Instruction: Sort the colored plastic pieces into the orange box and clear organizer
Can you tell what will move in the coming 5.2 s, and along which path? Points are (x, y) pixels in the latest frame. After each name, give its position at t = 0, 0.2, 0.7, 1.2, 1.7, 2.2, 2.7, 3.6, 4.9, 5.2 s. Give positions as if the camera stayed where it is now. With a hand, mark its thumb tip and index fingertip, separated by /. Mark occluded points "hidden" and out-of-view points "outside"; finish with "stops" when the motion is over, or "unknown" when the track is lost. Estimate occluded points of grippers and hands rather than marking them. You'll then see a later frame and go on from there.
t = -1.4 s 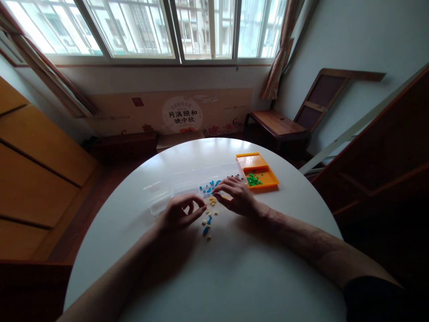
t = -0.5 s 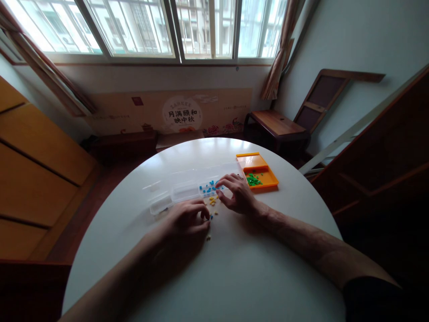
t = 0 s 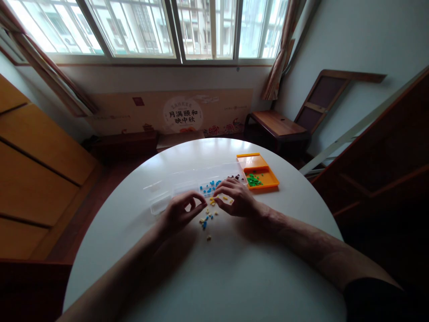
small blue plastic piece: (206, 205) (208, 198) (210, 200) (218, 185) hidden hidden hidden hidden hidden hidden
small blue plastic piece: (204, 226) (204, 226) (204, 226) (203, 223) (207, 201) (210, 202) (218, 185) hidden hidden hidden
small blue plastic piece: (206, 219) (206, 219) (206, 219) (206, 219) (206, 219) (206, 219) (207, 217) (211, 204) (218, 185) (218, 186)
left hand: (206, 205)/(205, 205) (207, 201)/(207, 199) (208, 204)/(208, 203) (204, 229)/(206, 225) (205, 203)/(207, 204) (208, 204)/(209, 206) (205, 218)/(206, 217) (209, 206)/(209, 207) (211, 217)/(209, 218) (211, 217)/(211, 218)
right hand: (215, 200)/(214, 199) (211, 209)/(212, 205) (213, 202)/(213, 202) (220, 187)/(219, 187) (213, 204)/(213, 202) (213, 201)/(214, 201) (219, 187)/(220, 186) (212, 207)/(213, 205) (220, 188)/(220, 189) (220, 189)/(219, 190)

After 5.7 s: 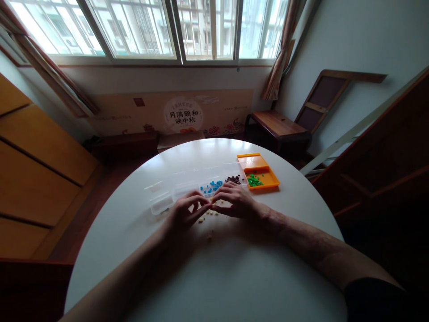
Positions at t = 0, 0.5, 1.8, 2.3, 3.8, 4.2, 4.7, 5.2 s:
small blue plastic piece: (212, 206) (215, 193) (219, 186) hidden hidden hidden hidden hidden
pale yellow plastic piece: hidden hidden (194, 211) (191, 210) (179, 194) (179, 197) (180, 196) hidden
left hand: (210, 206)/(210, 207) (205, 206)/(206, 207) (189, 210)/(189, 214) (186, 210)/(187, 213) (176, 195)/(178, 196) (176, 197)/(178, 199) (178, 198)/(179, 199) (189, 211)/(190, 214)
right hand: (212, 208)/(212, 206) (215, 194)/(217, 195) (223, 187)/(220, 189) (221, 187)/(219, 190) (221, 191)/(216, 195) (218, 192)/(214, 195) (220, 194)/(216, 196) (220, 193)/(217, 197)

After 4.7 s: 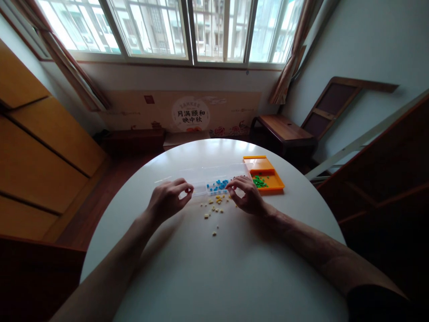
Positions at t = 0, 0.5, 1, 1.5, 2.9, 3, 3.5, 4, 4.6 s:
pale yellow plastic piece: (221, 211) (221, 211) (221, 211) (223, 210) (219, 201) (218, 203) (216, 204) (194, 187) hidden
left hand: (191, 191)/(192, 192) (200, 204)/(201, 207) (203, 204)/(205, 204) (205, 204)/(206, 207) (217, 202)/(216, 202) (218, 204)/(218, 204) (217, 204)/(217, 205) (195, 186)/(194, 189) (213, 202)/(212, 201)
right hand: (230, 190)/(227, 192) (231, 189)/(228, 192) (229, 192)/(228, 195) (226, 207)/(226, 208) (224, 203)/(222, 204) (224, 204)/(222, 205) (224, 204)/(221, 205) (222, 212)/(221, 209) (223, 205)/(222, 204)

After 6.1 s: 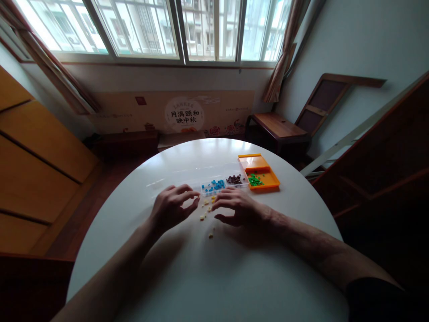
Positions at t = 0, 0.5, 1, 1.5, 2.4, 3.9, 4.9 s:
pale yellow plastic piece: (199, 195) (185, 188) hidden hidden hidden hidden hidden
pale yellow plastic piece: (210, 235) (209, 235) (209, 212) (210, 205) (192, 191) hidden hidden
pale yellow plastic piece: (208, 209) (208, 209) hidden hidden (210, 210) (211, 204) (184, 187)
left hand: (197, 197)/(200, 196) (184, 191)/(185, 191) (184, 191)/(185, 190) (208, 207)/(210, 203) (191, 193)/(190, 194) (208, 206)/(209, 205) (184, 187)/(184, 189)
right hand: (215, 218)/(213, 214) (214, 238)/(209, 237) (211, 216)/(209, 216) (212, 206)/(213, 200) (213, 212)/(210, 210) (212, 205)/(213, 204) (212, 219)/(210, 217)

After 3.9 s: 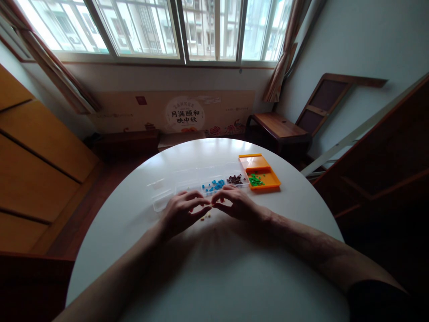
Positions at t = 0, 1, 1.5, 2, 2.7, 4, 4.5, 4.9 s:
pale yellow plastic piece: (212, 205) (185, 188) hidden hidden hidden hidden hidden hidden
pale yellow plastic piece: (206, 216) (209, 216) (210, 210) (210, 207) (187, 188) hidden hidden hidden
pale yellow plastic piece: (207, 203) (207, 203) hidden hidden (207, 204) (211, 206) (186, 189) hidden
left hand: (209, 206)/(210, 206) (185, 187)/(185, 189) (205, 207)/(204, 206) (208, 208)/(209, 208) (184, 187)/(183, 189) (207, 206)/(208, 209) (184, 189)/(184, 191) (190, 192)/(188, 193)
right hand: (213, 206)/(214, 204) (213, 220)/(211, 218) (211, 213)/(211, 211) (212, 210)/(213, 209) (214, 209)/(207, 205) (213, 207)/(214, 206) (216, 205)/(217, 203) (216, 205)/(217, 205)

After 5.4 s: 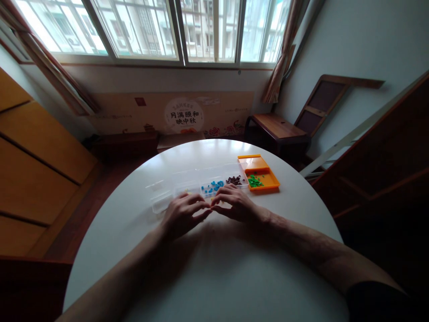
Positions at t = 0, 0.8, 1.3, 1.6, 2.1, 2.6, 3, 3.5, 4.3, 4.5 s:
pale yellow plastic piece: (211, 208) (187, 188) hidden hidden hidden hidden hidden hidden hidden hidden
pale yellow plastic piece: (202, 220) (202, 220) (202, 220) (201, 219) (188, 191) hidden hidden hidden hidden hidden
tiny yellow plastic piece: (205, 218) (205, 218) (205, 218) (205, 218) (205, 218) (205, 218) (208, 216) (199, 198) hidden hidden
pale yellow plastic piece: hidden hidden hidden hidden (223, 201) (223, 201) (224, 198) (223, 201) (218, 206) (218, 209)
left hand: (209, 209)/(209, 209) (185, 187)/(183, 190) (202, 220)/(200, 216) (200, 221)/(202, 222) (187, 191)/(187, 193) (200, 213)/(198, 210) (206, 219)/(206, 219) (197, 199)/(198, 201) (216, 210)/(215, 208) (217, 211)/(216, 209)
right hand: (212, 208)/(213, 206) (219, 200)/(217, 202) (218, 201)/(217, 203) (222, 206)/(223, 208) (230, 204)/(230, 204) (226, 202)/(224, 202) (226, 202)/(223, 197) (227, 202)/(226, 204) (223, 210)/(219, 211) (223, 211)/(219, 213)

